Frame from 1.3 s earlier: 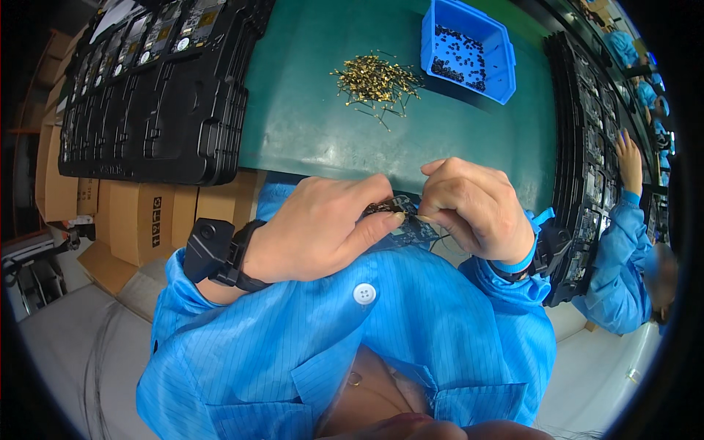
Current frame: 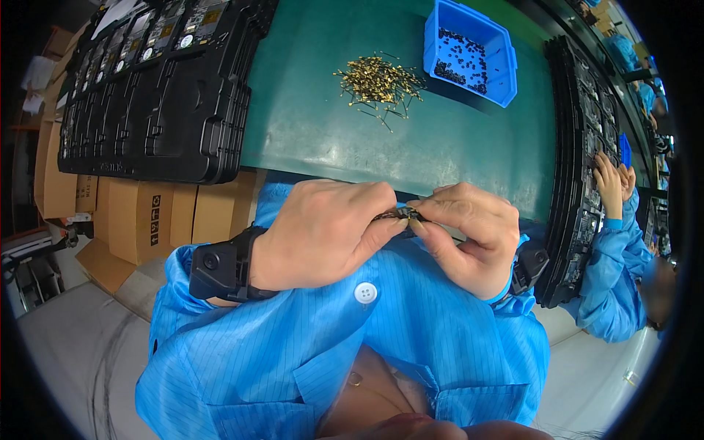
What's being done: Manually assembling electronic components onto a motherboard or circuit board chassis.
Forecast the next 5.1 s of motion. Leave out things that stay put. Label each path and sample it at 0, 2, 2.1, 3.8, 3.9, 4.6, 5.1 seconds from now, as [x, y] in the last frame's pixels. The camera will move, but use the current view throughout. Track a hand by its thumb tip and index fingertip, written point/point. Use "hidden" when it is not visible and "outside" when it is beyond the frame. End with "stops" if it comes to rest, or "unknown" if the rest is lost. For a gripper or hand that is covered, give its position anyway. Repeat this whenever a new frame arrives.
black circuit board with metal shields: [400, 222] [393, 216] [393, 216] [403, 218] [403, 218] [400, 224] [376, 207]
short black cable with gold connectors: [414, 214] [408, 209] [408, 209] [403, 201] [403, 201] [395, 198] hidden
left hand: [398, 229]/[375, 217] [392, 227]/[372, 217] [392, 227]/[371, 216] [399, 218]/[369, 211] [399, 218]/[369, 211] [393, 221]/[371, 215] [380, 171]/[365, 169]
right hand: [419, 226]/[416, 212] [418, 222]/[410, 208] [416, 221]/[408, 208] [413, 205]/[411, 201] [412, 203]/[411, 199] [403, 204]/[403, 202] [408, 172]/[392, 160]

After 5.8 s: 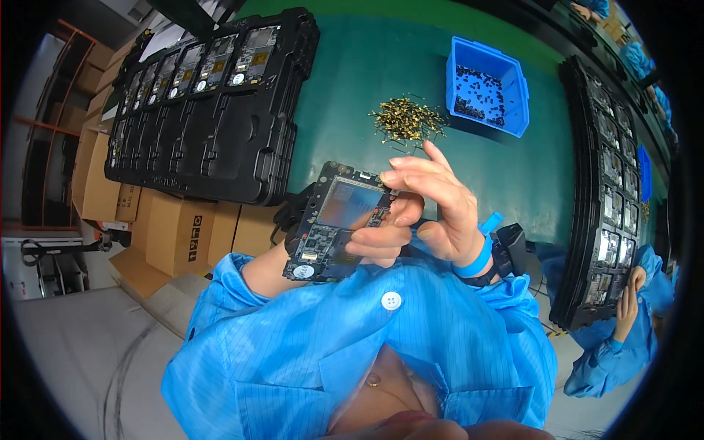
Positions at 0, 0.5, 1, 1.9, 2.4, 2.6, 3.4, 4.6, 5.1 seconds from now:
black circuit board with metal shields: [338, 222] [335, 220] [331, 218] [335, 192] outside outside [470, 19] stops
black circuit board with metal shields: [119, 141] [119, 141] [119, 141] [119, 141] [119, 141] [119, 141] [119, 141] [119, 141] [98, 133]
left hand: [388, 190]/[400, 221] [368, 195]/[385, 226] [366, 186]/[373, 216] [332, 116]/[361, 148] [417, 178]/[413, 159] [418, 180]/[413, 163] [145, 119]/[134, 113] [123, 140]/[117, 143] [100, 142]/[99, 143]
right hand: [406, 235]/[398, 178] [401, 229]/[389, 197] [400, 223]/[385, 189] [357, 236]/[349, 236] [436, 10]/[441, 24] [438, 6]/[431, 6] [448, 193]/[452, 154] [416, 139]/[421, 136] [411, 133]/[415, 132]

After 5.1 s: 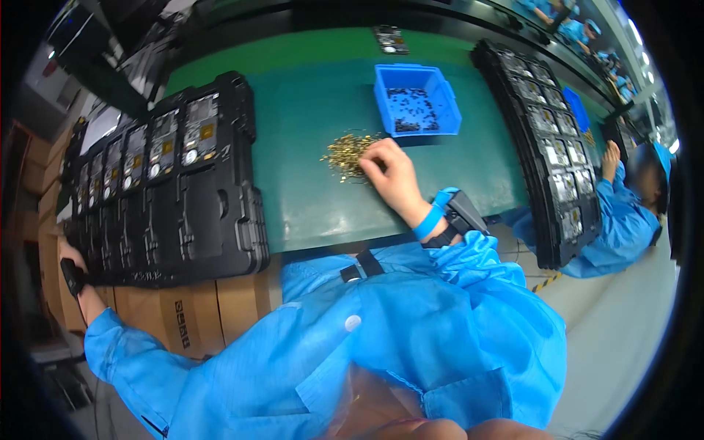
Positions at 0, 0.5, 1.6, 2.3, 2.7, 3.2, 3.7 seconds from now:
black circuit board with metal shields: [66, 225] [266, 193] [324, 206] [351, 253] [353, 256] [356, 252] [358, 244]
short black cable with gold connectors: hidden [380, 155] [380, 175] [382, 217] [384, 226] [375, 216] [375, 202]
left hand: [67, 235]/[66, 236] [241, 207]/[232, 197] [336, 224]/[317, 181] [367, 226]/[370, 211] [372, 227]/[375, 217] [365, 221]/[368, 215] [367, 212]/[367, 203]
right hand: [363, 163]/[367, 161] [386, 159]/[388, 161] [391, 178]/[395, 171] [393, 216]/[388, 171] [398, 228]/[374, 179] [392, 198]/[390, 150] [376, 210]/[379, 197]

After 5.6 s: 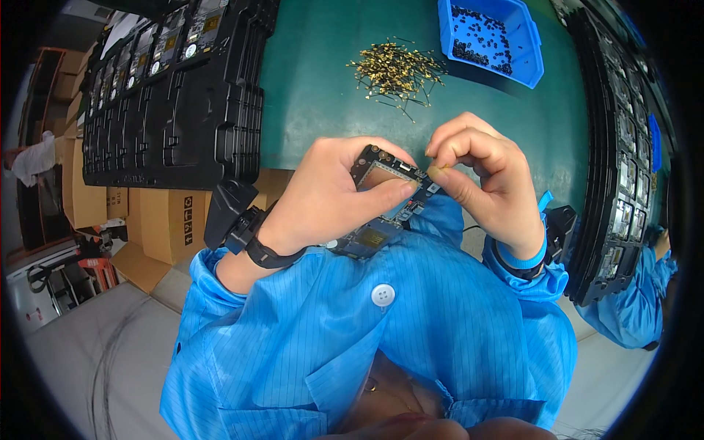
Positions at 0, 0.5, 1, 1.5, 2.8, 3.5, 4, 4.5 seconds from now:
short black cable with gold connectors: hidden [428, 168] [428, 175] [431, 178] [432, 179] [430, 183] [430, 184] [427, 190]
left hand: [405, 191]/[404, 170] [403, 191]/[402, 174] [404, 194]/[403, 177] [397, 193]/[400, 180] [404, 193]/[404, 178] [402, 197]/[400, 180] [399, 199]/[405, 184] [401, 205]/[401, 185]

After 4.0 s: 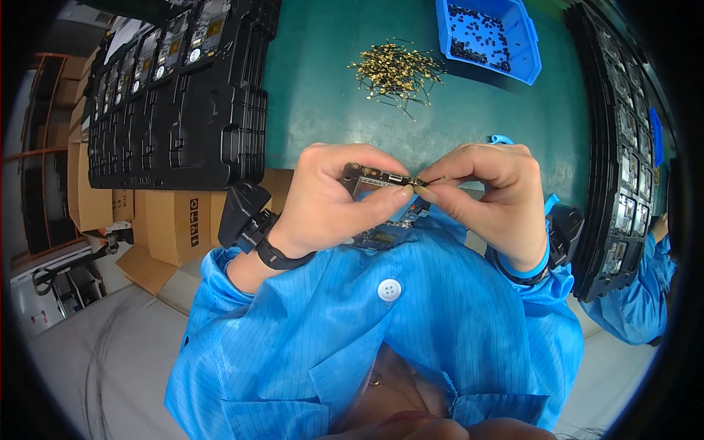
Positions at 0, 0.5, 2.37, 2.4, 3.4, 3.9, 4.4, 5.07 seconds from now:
black circuit board with metal shields: [382, 203] [380, 205] [381, 206] [381, 206] [382, 207] [379, 207] [383, 190] [382, 167]
short black cable with gold connectors: [430, 180] [426, 186] [432, 191] [432, 192] [437, 195] [433, 192] [428, 140] [421, 150]
left hand: [400, 196]/[405, 181] [402, 201]/[402, 182] [405, 206]/[408, 191] [405, 206]/[409, 192] [408, 209]/[410, 192] [405, 206]/[407, 194] [397, 157]/[390, 140] [336, 158]/[378, 144]
right hand: [428, 190]/[424, 179] [428, 190]/[424, 183] [431, 199]/[426, 190] [431, 199]/[426, 190] [435, 202]/[427, 195] [433, 199]/[425, 192] [435, 142]/[423, 115] [401, 162]/[414, 154]

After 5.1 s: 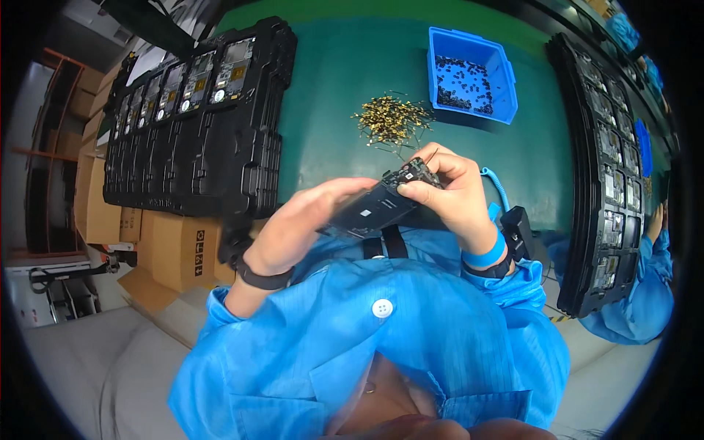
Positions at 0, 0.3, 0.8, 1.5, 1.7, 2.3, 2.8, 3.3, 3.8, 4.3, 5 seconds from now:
black circuit board with metal shields: [380, 202] [363, 218] [377, 236] [383, 239] [387, 241] [395, 246] [397, 247] [403, 241] [406, 242] stops
short black cable with gold connectors: [412, 187] [409, 191] [405, 198] [407, 213] [409, 217] [417, 235] [413, 232] [412, 232] [416, 236] stops
left hand: [343, 193]/[377, 184] [359, 196]/[369, 199] [384, 206]/[368, 221] [390, 218]/[368, 221] [390, 224]/[369, 225] [393, 240]/[373, 238] [390, 243]/[380, 236] [392, 245]/[378, 238] [392, 248]/[386, 236] [398, 248]/[388, 238] [398, 251]/[383, 246]
right hand: [396, 198]/[407, 192] [380, 214]/[379, 182] [415, 185]/[393, 187] [413, 214]/[411, 212] [416, 219]/[415, 215] [423, 238]/[421, 225] [432, 247]/[421, 226] [413, 245]/[419, 230] [423, 241]/[423, 234] stops

